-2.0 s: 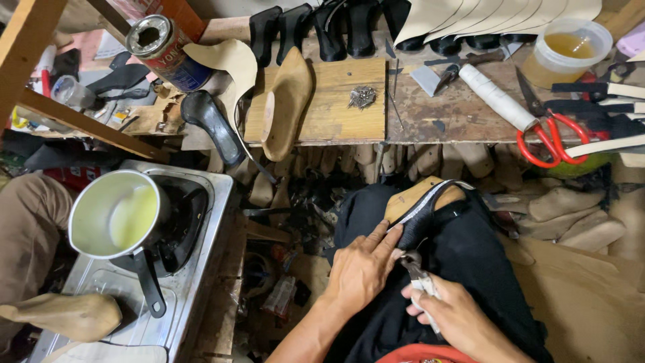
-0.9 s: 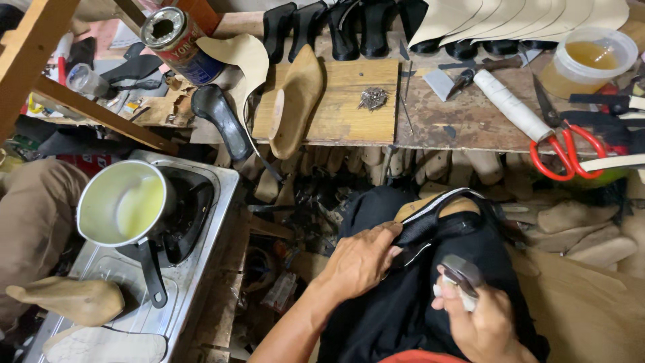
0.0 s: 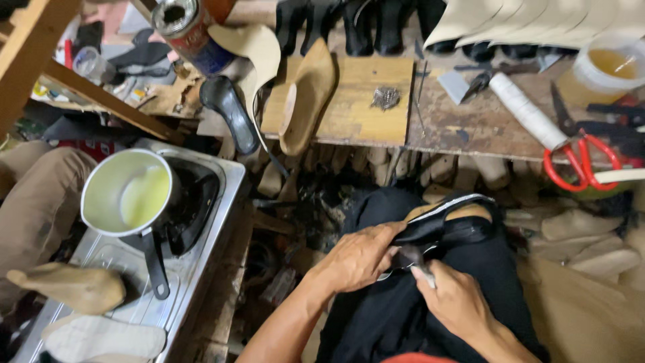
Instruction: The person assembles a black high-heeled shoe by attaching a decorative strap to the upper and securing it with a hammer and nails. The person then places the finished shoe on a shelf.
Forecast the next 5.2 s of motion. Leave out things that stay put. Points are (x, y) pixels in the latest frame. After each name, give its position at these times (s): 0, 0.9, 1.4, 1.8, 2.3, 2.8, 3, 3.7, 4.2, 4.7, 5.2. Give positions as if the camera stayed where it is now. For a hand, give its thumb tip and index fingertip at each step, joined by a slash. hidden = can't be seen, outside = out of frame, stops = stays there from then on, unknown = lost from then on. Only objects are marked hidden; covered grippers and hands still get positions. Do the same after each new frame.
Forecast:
black shoe with glittery strap on a wooden last: (431, 226) (449, 249) (428, 232) (434, 221) (424, 238) (458, 254) (473, 264) (424, 255) (414, 245) (421, 244) (426, 246)
pincers with white-wrapped handles: (421, 270) (531, 245) (491, 324) (530, 296) (546, 257) (492, 300) (512, 304) (439, 123) (405, 82) (434, 78) (476, 212)
left hand: (393, 253)/(400, 226) (387, 259)/(405, 229) (386, 199)/(394, 186) (368, 185)/(381, 171) (421, 217)/(420, 197) (470, 278)/(455, 228) (480, 290)/(466, 238) (431, 268)/(425, 235) (421, 260)/(417, 229) (425, 254)/(426, 226) (434, 252)/(428, 223)
right hand: (419, 279)/(427, 278) (511, 258)/(500, 238) (470, 277)/(484, 264) (479, 284)/(505, 256) (531, 261)/(530, 247) (498, 316)/(478, 306) (507, 317)/(497, 318) (443, 132)/(447, 130) (431, 86)/(429, 93) (453, 82)/(451, 84) (466, 221)/(471, 222)

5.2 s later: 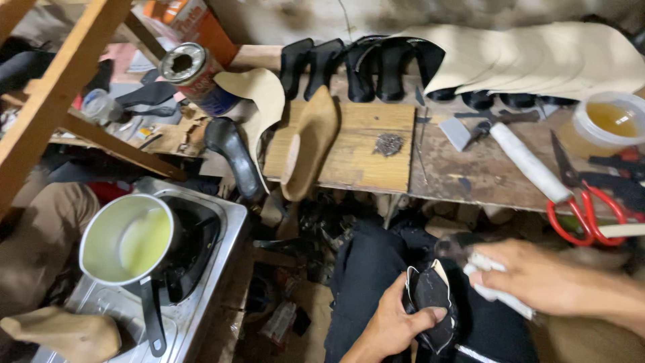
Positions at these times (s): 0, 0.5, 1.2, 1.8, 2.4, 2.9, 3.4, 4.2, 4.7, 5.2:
black shoe with glittery strap on a wooden last: (431, 305) (470, 322) (484, 335) (463, 306) (446, 304) (460, 327) (477, 340) (473, 340) (479, 353) (466, 342)
pincers with white-wrapped handles: (482, 270) (522, 333) (527, 326) (506, 310) (470, 311) (468, 343) (512, 361) outside outside outside
left hand: (440, 314)/(433, 279) (478, 338)/(464, 298) (495, 358)/(480, 311) (485, 317)/(460, 279) (409, 294)/(428, 279) (445, 322)/(447, 289) outside/(470, 315) outside/(465, 322) outside/(472, 321) (451, 362)/(452, 326)
right hand: (471, 279)/(477, 279) (534, 344)/(541, 345) (566, 354)/(533, 331) (534, 345)/(511, 281) (500, 330)/(469, 272) outside/(475, 311) outside/(507, 337) outside/(499, 351) outside/(480, 333) outside/(478, 340)

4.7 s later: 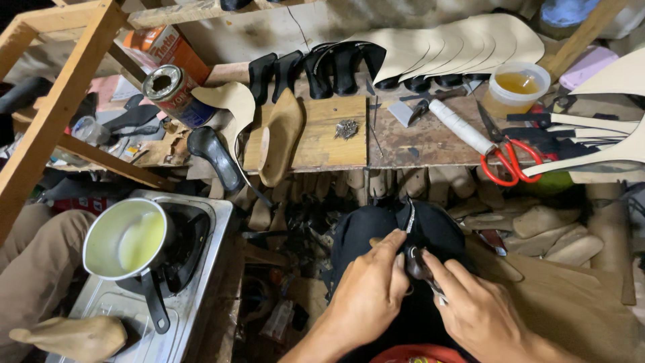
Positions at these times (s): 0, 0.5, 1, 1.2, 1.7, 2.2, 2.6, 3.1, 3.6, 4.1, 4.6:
black shoe with glittery strap on a wooden last: (409, 247) (409, 253) (415, 256) (414, 260) (412, 260) (409, 263) (411, 265) (406, 260) (405, 262) (399, 261) (385, 267)
pincers with white-wrapped handles: (431, 280) (429, 287) (435, 300) (429, 308) (427, 314) (421, 326) (437, 342) (425, 325) (429, 332) (419, 324) (424, 306)
left hand: (405, 255)/(404, 228) (397, 266)/(400, 247) (412, 278)/(408, 245) (406, 285)/(404, 252) (406, 288)/(401, 257) (403, 296)/(398, 265) (406, 310)/(398, 271) (400, 300)/(393, 276) (399, 303)/(392, 278) (390, 294)/(380, 271) (366, 271)/(370, 268)
right hand: (442, 296)/(426, 252) (437, 305)/(425, 259) (450, 323)/(439, 275) (435, 321)/(428, 278) (435, 329)/(427, 280) (432, 349)/(420, 296) (449, 353)/outside (430, 336)/(427, 324) (428, 346)/(433, 356) (422, 340)/(427, 338) (411, 314)/(407, 306)

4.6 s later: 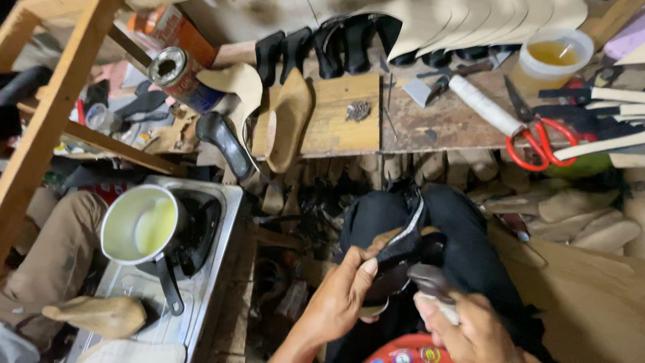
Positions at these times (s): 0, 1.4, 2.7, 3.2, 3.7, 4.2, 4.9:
black shoe with glittery strap on a wooden last: (395, 260) (426, 237) (432, 247) (427, 243) (419, 238) (429, 238) (456, 258)
pincers with white-wrapped handles: (437, 297) (428, 121) (428, 121) (428, 121) (428, 121) (438, 116) (492, 252)
hammer with white-wrapped handle: (477, 101) (480, 85) (556, 272) (485, 126) (465, 85) (479, 98) (479, 98)
left hand: (375, 264)/(380, 261) (396, 169)/(434, 195) (406, 176)/(444, 202) (394, 176)/(440, 194) (394, 186)/(429, 191) (432, 252)/(431, 194) (464, 261)/(453, 209)
right hand: (423, 306)/(419, 298) (470, 92)/(485, 68) (517, 270)/(525, 238) (477, 133)/(490, 106) (447, 104)/(452, 80) (444, 110)/(447, 95) (511, 270)/(487, 238)

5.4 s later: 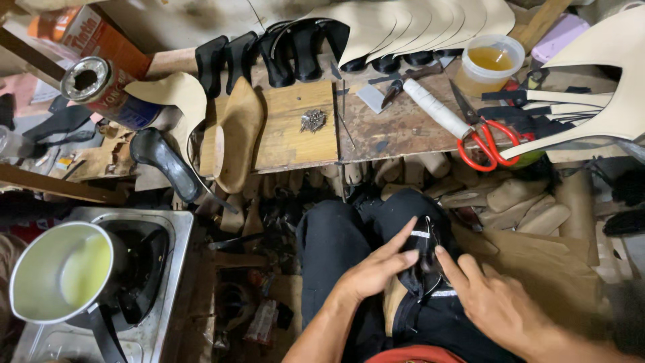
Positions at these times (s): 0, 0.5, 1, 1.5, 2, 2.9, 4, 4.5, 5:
black shoe with glittery strap on a wooden last: (420, 272) (428, 276) (429, 278) (427, 273) (426, 269) (419, 268) (432, 266) stops
pincers with white-wrapped handles: (443, 270) (463, 284) (471, 269) (467, 267) (455, 247) (443, 267) (470, 261) (452, 264) (455, 263)
left hand: (417, 255)/(417, 218) (429, 261)/(420, 220) (434, 269)/(420, 221) (430, 269)/(416, 223) (429, 255)/(409, 214) (416, 243)/(409, 215) (435, 246)/(422, 214) (424, 242)/(421, 218) (428, 237)/(430, 217)
right hand: (468, 289)/(437, 243) (469, 303)/(449, 257) (482, 287)/(464, 251) (467, 277)/(459, 245) (484, 270)/(452, 227) (449, 278)/(439, 239) (474, 276)/(462, 248) (454, 281)/(449, 234) (460, 281)/(454, 233)

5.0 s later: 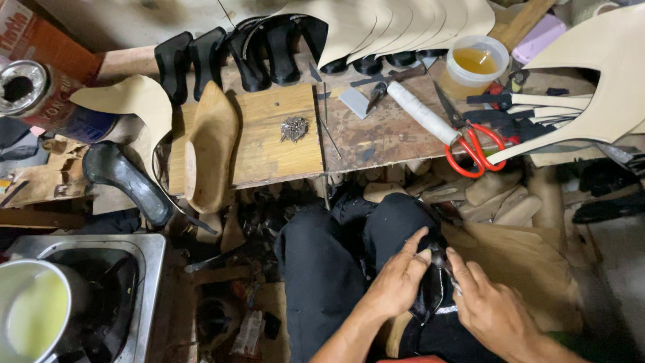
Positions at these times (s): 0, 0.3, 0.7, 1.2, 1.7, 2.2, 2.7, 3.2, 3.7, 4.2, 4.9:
black shoe with glittery strap on a wooden last: (428, 285) (432, 282) (441, 284) (440, 284) (432, 287) (442, 289) (435, 292) (426, 297) (396, 294) (398, 288) (385, 268)
pincers with white-wrapped handles: (450, 275) (447, 276) (459, 275) (459, 282) (445, 285) (467, 288) (459, 288) (436, 293) (431, 334) hidden hidden
hammer with white-wrapped handle: (415, 108) (415, 108) (415, 108) (415, 108) (415, 108) (415, 108) (415, 108) (415, 108) (415, 108) (415, 108) (521, 211)
left hand: (424, 254)/(423, 230) (425, 253)/(427, 236) (433, 256)/(431, 237) (433, 260)/(428, 240) (423, 261)/(421, 242) (436, 269)/(430, 241) (433, 267)/(432, 246) (418, 270)/(417, 255) (378, 257)/(394, 247) (383, 236)/(398, 242) (348, 208)/(391, 226)
right hand: (456, 293)/(448, 245) (453, 294)/(448, 246) (475, 297)/(459, 248) (463, 295)/(449, 255) (451, 302)/(448, 258) (469, 300)/(456, 286) (461, 300)/(454, 269) (444, 316)/(441, 267) (449, 352)/(432, 317) (439, 201)/(444, 179) (484, 206)/(477, 179)

